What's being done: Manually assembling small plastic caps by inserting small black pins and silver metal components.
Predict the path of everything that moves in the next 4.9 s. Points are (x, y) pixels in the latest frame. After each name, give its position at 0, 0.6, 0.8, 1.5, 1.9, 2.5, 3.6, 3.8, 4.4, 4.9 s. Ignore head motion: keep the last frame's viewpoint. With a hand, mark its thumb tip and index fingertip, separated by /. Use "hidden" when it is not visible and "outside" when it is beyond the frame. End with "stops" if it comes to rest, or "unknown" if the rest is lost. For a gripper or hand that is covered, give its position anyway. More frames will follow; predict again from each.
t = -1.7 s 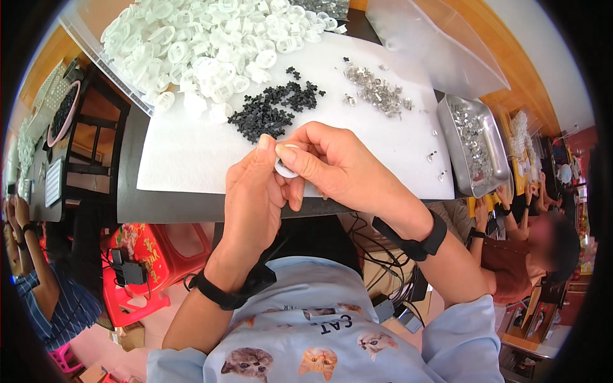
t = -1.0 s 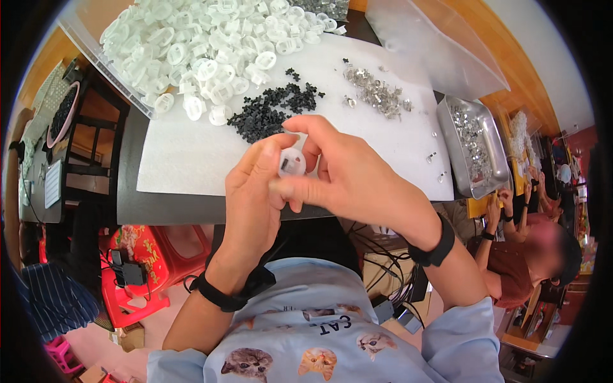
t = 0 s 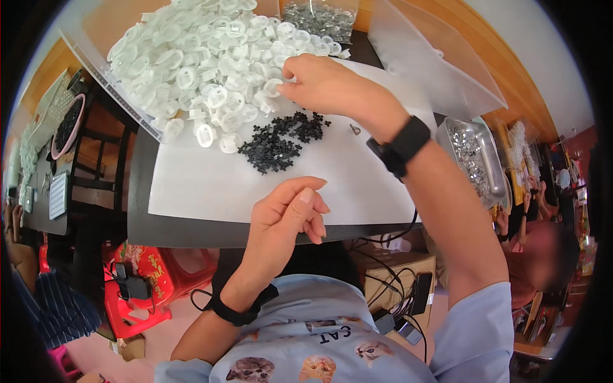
white round plastic cap: (274, 88) (298, 131) (305, 171) (308, 187) (311, 189) (311, 189) hidden hidden (312, 188) (308, 190)
small silver metal component: hidden hidden hidden hidden hidden (363, 143) (356, 177) (358, 178) (349, 178) (310, 191)
left hand: (303, 192)/(321, 183) (279, 175)/(300, 161) (278, 171)/(304, 160) (287, 182)/(309, 174) stops
right hand: (284, 89)/(294, 82) (302, 131)/(322, 141) (308, 164)/(327, 176) (384, 135)/(377, 133) (363, 129)/(360, 128) (376, 145)/(374, 147) (368, 173)/(368, 172) (371, 183)/(370, 180) (359, 179)/(360, 176) (324, 195)/(325, 198)

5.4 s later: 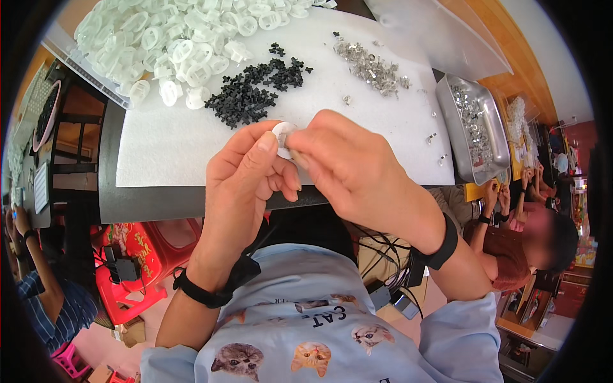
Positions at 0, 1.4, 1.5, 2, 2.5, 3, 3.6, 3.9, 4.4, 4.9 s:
white round plastic cap: (284, 140) (283, 137) (284, 138) (281, 139) (278, 141) (277, 142) (278, 140) (286, 152) stops
small silver metal component: (284, 141) hidden hidden hidden hidden hidden (279, 141) (286, 152) stops
left hand: (264, 135)/(287, 125) (279, 151)/(282, 127) (280, 151)/(281, 126) (272, 147)/(281, 129) (267, 145)/(276, 128) (260, 141)/(277, 126) (259, 139)/(281, 121) (263, 146)/(290, 136) (267, 147)/(294, 139) (262, 142)/(292, 135)
right hand: (311, 163)/(301, 145) (294, 154)/(300, 151) (294, 155)/(301, 152) (295, 157)/(301, 151) (294, 150)/(289, 149) (289, 147)/(289, 148) (282, 144)/(294, 150) (315, 138)/(320, 143) (320, 72)/(322, 68) (329, 67)/(333, 69)

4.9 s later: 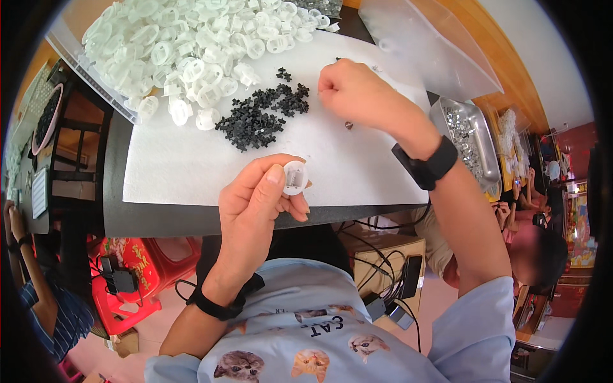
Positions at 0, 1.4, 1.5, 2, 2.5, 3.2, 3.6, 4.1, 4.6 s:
white round plastic cap: (294, 178) (298, 182) (298, 182) (306, 191) (305, 179) (301, 168) stops
small silver metal component: (293, 178) (297, 182) (297, 183) (305, 192) (304, 183) (300, 170) stops
left hand: (273, 167)/(300, 160) (275, 142)/(296, 193) (274, 141)/(296, 191) (287, 156)/(308, 187) (280, 157)/(304, 193) (277, 159)/(303, 154) (277, 160)/(302, 150) (280, 153)/(303, 156) (276, 151)/(299, 156)
right hand: (332, 92)/(336, 95) (310, 175)/(313, 169) (311, 175)/(312, 167) (307, 184)/(312, 174) (306, 175)/(308, 168) (311, 160)/(310, 159) (317, 165)/(318, 158) (318, 165)/(319, 156) (309, 155)/(314, 154)

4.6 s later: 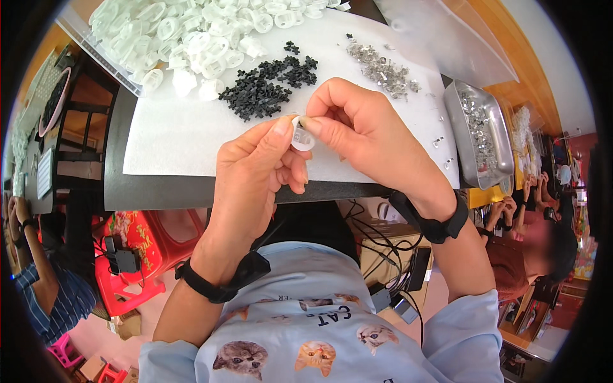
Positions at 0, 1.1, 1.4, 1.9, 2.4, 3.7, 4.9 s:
white round plastic cap: (303, 135) (299, 132) (302, 135) (297, 138) (297, 139) (297, 123) (307, 140)
left hand: (280, 119)/(305, 126) (277, 120)/(304, 120) (285, 131)/(307, 123) (287, 136)/(306, 125) (287, 136)/(307, 124) (272, 121)/(298, 114) (288, 123)/(311, 133)
right hand: (315, 124)/(321, 124) (315, 133)/(320, 121) (309, 136)/(317, 139) (312, 142)/(317, 141) (309, 142)/(317, 143) (312, 115)/(312, 121) (329, 135)/(332, 125)

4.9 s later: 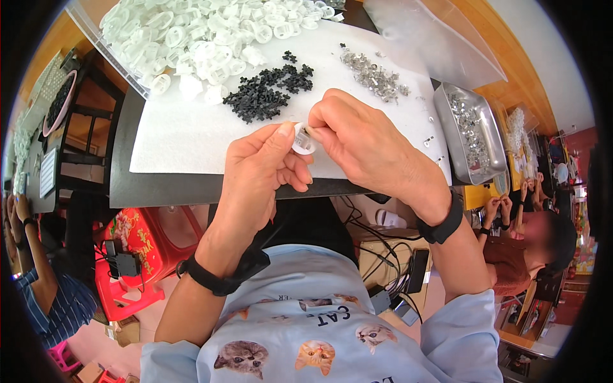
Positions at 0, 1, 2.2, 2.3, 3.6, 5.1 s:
white round plastic cap: (304, 140) (303, 138) (300, 140) (300, 140) (295, 128) (298, 138)
small silver metal component: (303, 142) hidden (301, 142) (301, 143) (295, 131) (295, 138)
small black plastic pin: (306, 129) hidden (300, 132) (300, 133) (293, 120) (300, 129)
left hand: (286, 124)/(307, 134) (289, 121)/(309, 134) (288, 132)/(307, 126) (288, 133)/(305, 126) (276, 126)/(298, 117) (278, 124)/(306, 128)
right hand: (324, 135)/(326, 126) (316, 126)/(321, 122) (313, 134)/(317, 139) (313, 134)/(318, 139) (309, 119)/(310, 119) (313, 129)/(317, 128)

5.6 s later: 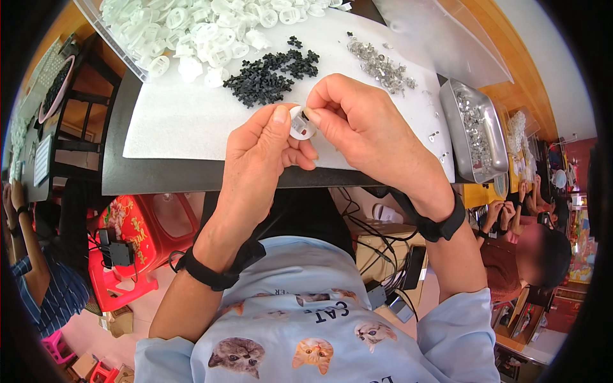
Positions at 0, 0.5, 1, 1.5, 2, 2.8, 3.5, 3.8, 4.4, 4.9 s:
left hand: (280, 107)/(309, 110) (279, 105)/(309, 116) (284, 109)/(311, 118) (281, 106)/(309, 115) (283, 108)/(310, 116) (278, 110)/(306, 111) (281, 105)/(308, 111) (282, 107)/(311, 115) (286, 108)/(312, 120) (286, 107)/(312, 126)
right hand: (316, 113)/(322, 115) (326, 112)/(324, 107) (326, 129)/(328, 120) (318, 119)/(324, 117) (317, 117)/(324, 116) (321, 116)/(326, 114) (314, 113)/(321, 110) (316, 112)/(322, 111) (316, 117)/(323, 117) (314, 125)/(318, 118)

